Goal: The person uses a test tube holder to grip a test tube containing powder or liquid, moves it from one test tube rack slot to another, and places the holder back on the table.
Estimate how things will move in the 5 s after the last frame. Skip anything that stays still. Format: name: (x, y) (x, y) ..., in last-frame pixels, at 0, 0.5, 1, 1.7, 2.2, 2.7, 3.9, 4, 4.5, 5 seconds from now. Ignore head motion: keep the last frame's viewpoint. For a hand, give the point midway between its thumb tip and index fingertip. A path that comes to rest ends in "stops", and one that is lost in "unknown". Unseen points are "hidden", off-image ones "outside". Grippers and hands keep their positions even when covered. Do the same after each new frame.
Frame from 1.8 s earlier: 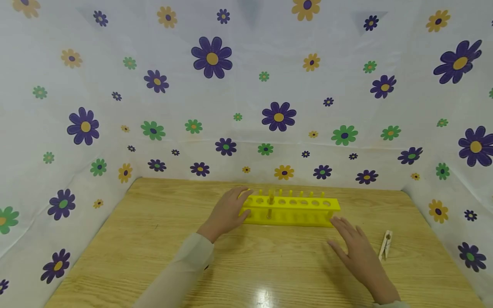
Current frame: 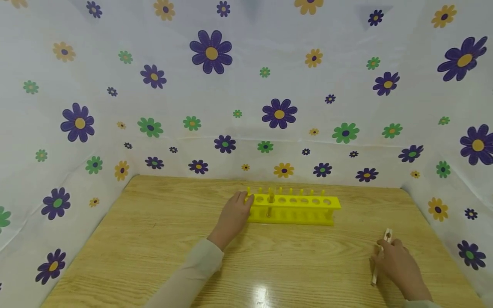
wooden test tube holder: (384, 244) (383, 244) (379, 239) (382, 228) (384, 219) (378, 217) (365, 215) (364, 215) (359, 212) (352, 207)
right hand: (358, 243) (360, 247) (362, 245) (367, 239) (371, 231) (369, 223) (357, 219) (356, 219) (351, 215) (344, 211)

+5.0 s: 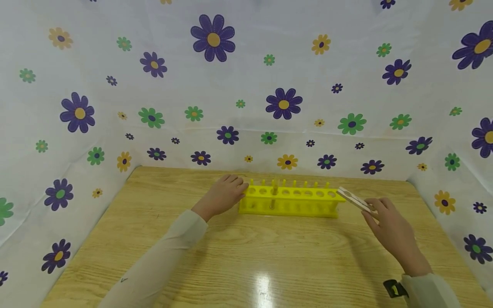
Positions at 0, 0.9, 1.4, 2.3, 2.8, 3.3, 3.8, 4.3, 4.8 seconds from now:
wooden test tube holder: (358, 202) (346, 197) (343, 195) (346, 193) (341, 192) (336, 192) stops
right hand: (348, 205) (337, 200) (337, 199) (339, 195) (335, 194) (330, 194) stops

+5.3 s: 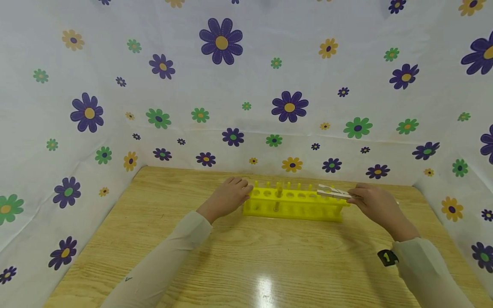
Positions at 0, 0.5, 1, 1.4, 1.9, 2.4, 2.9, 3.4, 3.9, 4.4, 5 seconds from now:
wooden test tube holder: (339, 194) (336, 194) (329, 193) (318, 193) (309, 194) (304, 193) (301, 193) (299, 194) stops
right hand: (334, 196) (330, 195) (322, 194) (312, 195) (303, 195) (299, 195) (296, 194) (293, 194) stops

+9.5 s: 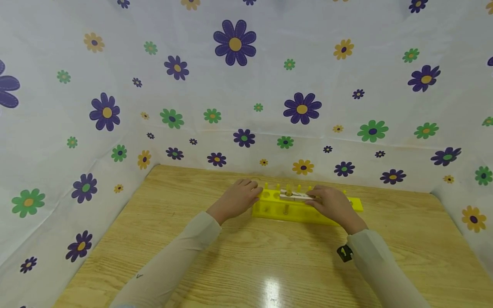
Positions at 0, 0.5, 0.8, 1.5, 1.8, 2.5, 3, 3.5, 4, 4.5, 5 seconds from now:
wooden test tube holder: (301, 196) (302, 196) (302, 195) (301, 193) (301, 194) (302, 190) (303, 187) (304, 184) (303, 180) (305, 177) (306, 175)
glass test tube with yellowish contents: (289, 195) (289, 194) (289, 195) (289, 192) (289, 191) (291, 188) (291, 185) (291, 182) (292, 179) (293, 177) (294, 175)
right hand: (294, 196) (295, 196) (295, 196) (294, 194) (294, 194) (296, 192) (297, 189) (297, 187) (298, 183) (299, 181) (300, 179)

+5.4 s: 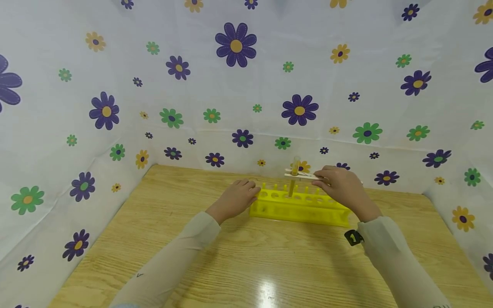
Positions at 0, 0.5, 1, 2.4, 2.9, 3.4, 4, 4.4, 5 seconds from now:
wooden test tube holder: (307, 175) (312, 175) (317, 176) (323, 176) (326, 176) (329, 176) (332, 176) (336, 176) (339, 177)
glass test tube with yellowish contents: (294, 175) (300, 174) (305, 175) (311, 174) (314, 173) (316, 173) (321, 174) (324, 173) (327, 175)
right hand: (301, 179) (307, 179) (311, 179) (317, 179) (320, 179) (323, 179) (327, 179) (329, 178) (334, 180)

